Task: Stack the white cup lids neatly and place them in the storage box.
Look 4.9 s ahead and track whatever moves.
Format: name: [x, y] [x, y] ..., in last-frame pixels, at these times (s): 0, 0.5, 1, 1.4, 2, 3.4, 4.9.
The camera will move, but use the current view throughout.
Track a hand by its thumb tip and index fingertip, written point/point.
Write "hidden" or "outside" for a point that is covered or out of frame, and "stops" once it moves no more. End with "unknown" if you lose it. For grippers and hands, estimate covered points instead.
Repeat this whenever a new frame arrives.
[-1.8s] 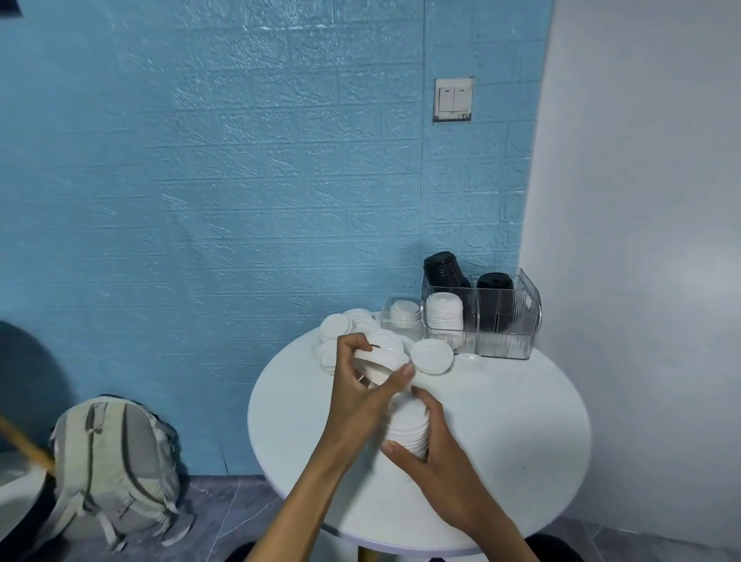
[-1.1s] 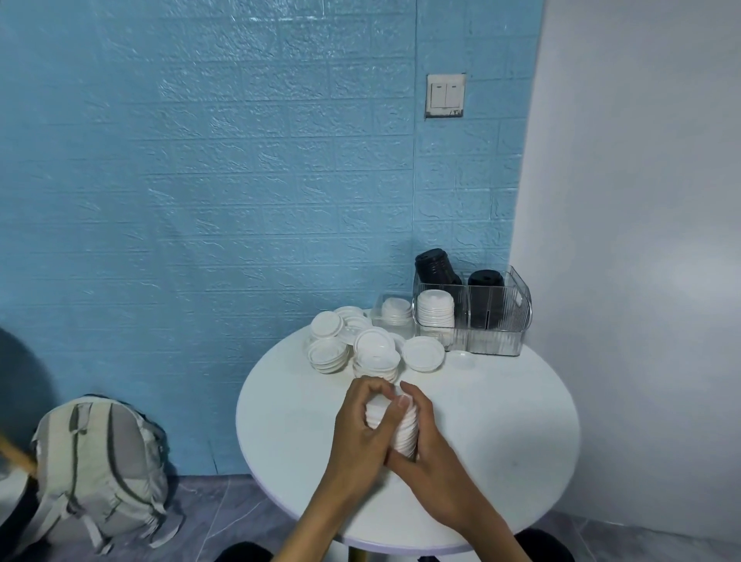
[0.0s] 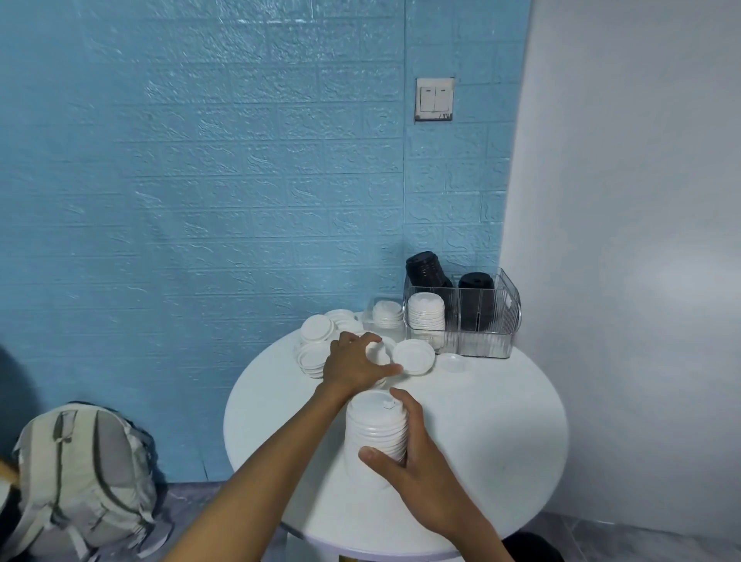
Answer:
tall stack of white lids: [376, 433] [375, 433] [375, 434] [375, 432] [375, 434] [369, 450] [369, 450]
bunch of white lids: [377, 353] [374, 355] [379, 348] [382, 354] [378, 362] [356, 342] [363, 340]
left hand: [404, 370]/[383, 344] [392, 384]/[385, 367] [393, 352]/[386, 330] [403, 377]/[388, 349] [390, 381]/[378, 362] [372, 325]/[354, 287] [363, 320]/[369, 312]
right hand: [361, 450]/[389, 391] [359, 450]/[388, 386] [359, 449]/[389, 390] [361, 449]/[388, 390] [359, 450]/[387, 389] [351, 400]/[396, 320] [351, 372]/[364, 311]

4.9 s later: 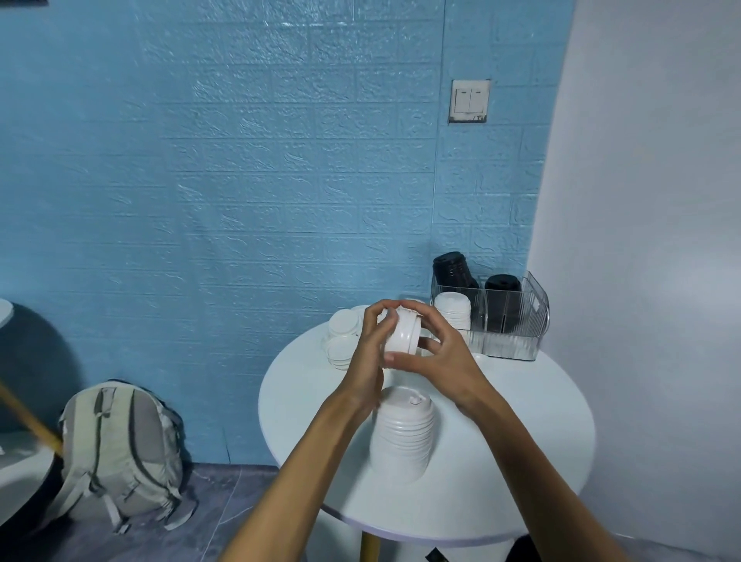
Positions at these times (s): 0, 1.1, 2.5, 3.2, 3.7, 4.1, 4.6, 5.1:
tall stack of white lids: [403, 436] [415, 446] [420, 412] [456, 257] [458, 271] [457, 274] stops
bunch of white lids: [402, 333] [415, 385] [416, 388] hidden hidden hidden hidden hidden
left hand: [397, 315]/[404, 307] [389, 371]/[399, 367] [400, 386]/[414, 380] [449, 229]/[458, 240] [449, 238]/[447, 251] [450, 240]/[450, 260] [445, 252]/[441, 263] [443, 254]/[438, 265]
right hand: [385, 363]/[399, 306] [389, 412]/[395, 364] [430, 386]/[425, 371] [463, 223]/[456, 229] [465, 243]/[455, 251] [466, 243]/[458, 251] [465, 249]/[456, 257] [468, 248]/[458, 258]

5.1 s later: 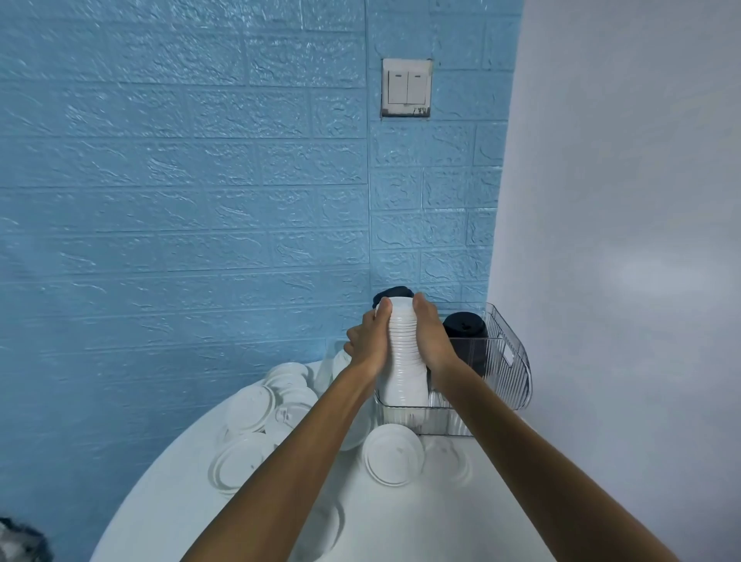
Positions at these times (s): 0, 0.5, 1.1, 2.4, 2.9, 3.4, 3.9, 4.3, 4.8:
translucent cup lid: [316, 527] [316, 527] [316, 527] outside outside outside hidden hidden hidden
white cup lid: [393, 454] [393, 454] [393, 454] [379, 463] [359, 499] [350, 556] outside stops
left hand: [385, 299]/[380, 309] [349, 249]/[346, 253] outside/[322, 511] outside/[340, 554] outside/[300, 487] outside/[327, 522] outside outside/[339, 556] outside/[340, 556]
right hand: [419, 290]/[406, 298] [463, 242]/[441, 250] [375, 533]/[368, 498] [381, 499]/[383, 470] [384, 488]/[388, 492] [367, 518]/[357, 526] outside outside [418, 482]/[429, 447]

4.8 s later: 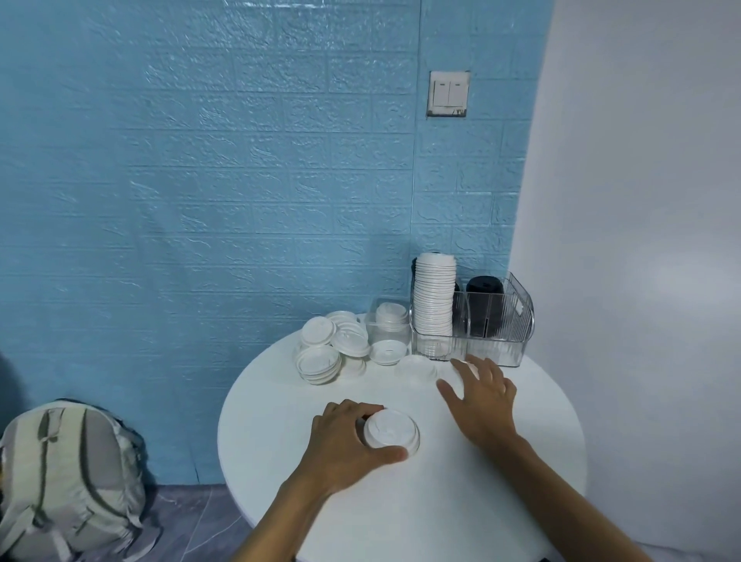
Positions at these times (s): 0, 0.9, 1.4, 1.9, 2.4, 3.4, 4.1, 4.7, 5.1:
translucent cup lid: [449, 373] [414, 392] [388, 421] [389, 424] [387, 425] [382, 422] [382, 422] hidden hidden
translucent cup lid: [415, 370] [415, 370] [415, 370] [415, 370] [415, 370] [409, 380] [398, 381] [382, 399] [380, 419]
left hand: [408, 453]/[388, 411] [406, 446]/[384, 398] [410, 454]/[383, 393] [407, 455]/[386, 405] [408, 453]/[387, 404] [404, 444]/[382, 418] [402, 442]/[381, 417] [409, 451]/[371, 389] [405, 451]/[381, 401]
right hand: [442, 379]/[451, 362] [407, 406]/[416, 380] [384, 432]/[382, 416] [385, 440]/[385, 426] [384, 438]/[383, 416] [397, 384]/[392, 381] [384, 391]/[388, 369] [369, 418]/[375, 391] [369, 421]/[368, 411]

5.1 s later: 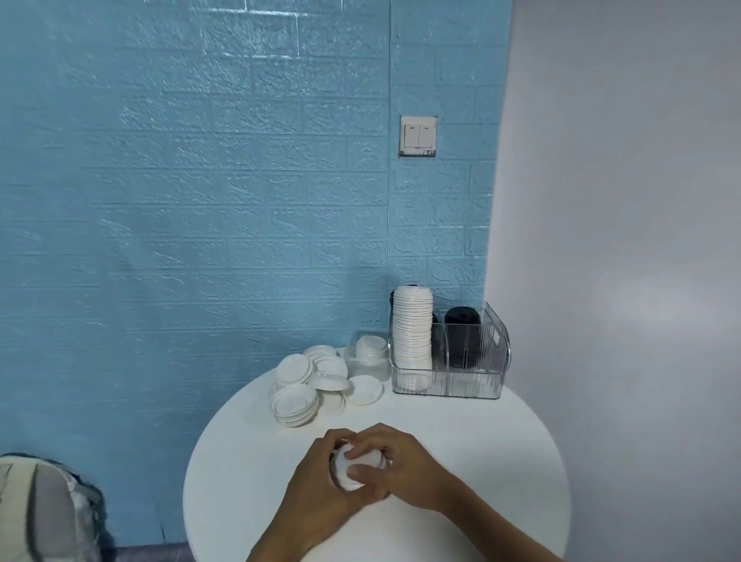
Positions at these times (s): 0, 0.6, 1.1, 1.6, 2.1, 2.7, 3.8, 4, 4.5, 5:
white cup lid: [364, 389] [364, 389] [364, 389] [364, 389] [364, 389] [362, 390] [408, 426] [400, 415] [362, 439] [352, 467]
short stack of white lids: [294, 404] [294, 404] [294, 404] [294, 404] [294, 404] [302, 413] [308, 447] [310, 452] [305, 457] [304, 434]
left hand: [385, 499]/[360, 444] [389, 502]/[365, 438] [393, 509]/[363, 430] [338, 451]/[333, 414] [320, 424]/[302, 390] [327, 441]/[305, 433] [288, 421]/[294, 430] [294, 431]/[291, 429] [330, 480]/[321, 437] [328, 449]/[316, 410]
right hand: [346, 467]/[346, 456] [351, 478]/[354, 443] [355, 486]/[357, 453] [367, 426]/[367, 414] [369, 412]/[369, 390] [358, 410]/[364, 403] [401, 423]/[415, 431] [409, 401]/[415, 417] [368, 427]/[376, 418] [346, 464]/[361, 436]

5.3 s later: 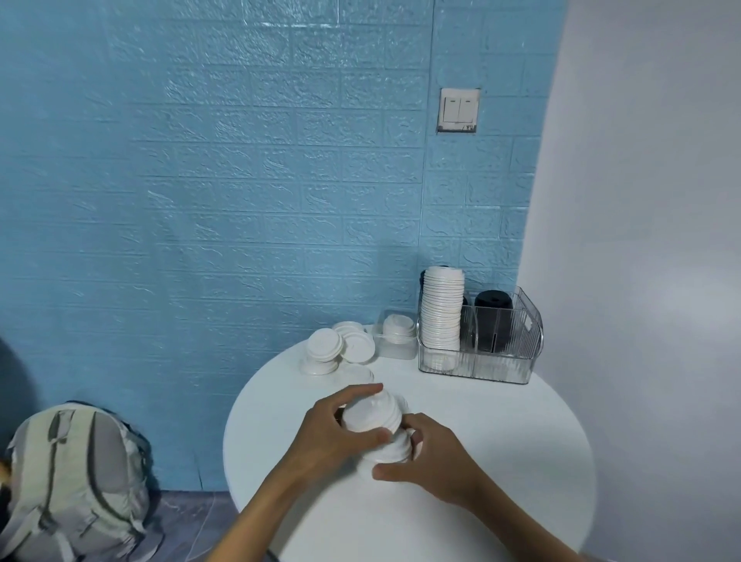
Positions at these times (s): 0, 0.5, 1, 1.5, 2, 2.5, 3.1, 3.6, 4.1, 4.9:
short stack of white lids: [372, 415] [385, 441] [381, 448] [380, 445] [368, 439] [345, 437] [348, 442] [346, 443] [348, 442] [348, 448]
translucent white cup lid: [384, 402] [384, 402] [384, 402] [384, 402] [386, 392] [365, 412] [359, 431] [354, 432] [356, 433] hidden
translucent cup lid: [354, 375] [354, 375] [354, 375] [354, 375] [354, 375] [354, 375] [354, 375] [354, 375] [365, 391] [369, 434]
left hand: [391, 437]/[383, 390] [400, 469]/[400, 416] [400, 447]/[399, 424] [401, 468]/[395, 420] [401, 464]/[380, 417] [391, 450]/[344, 392] [393, 461]/[349, 389] [399, 460]/[357, 399] [393, 456]/[368, 424] [399, 470]/[359, 399]
right hand: [375, 478]/[387, 439] [376, 506]/[392, 414] [373, 497]/[390, 409] [375, 488]/[378, 426] [372, 408]/[375, 386] [353, 423]/[363, 395] [348, 440]/[346, 424] [347, 402]/[350, 403] [348, 407]/[370, 396] [356, 443]/[358, 434]

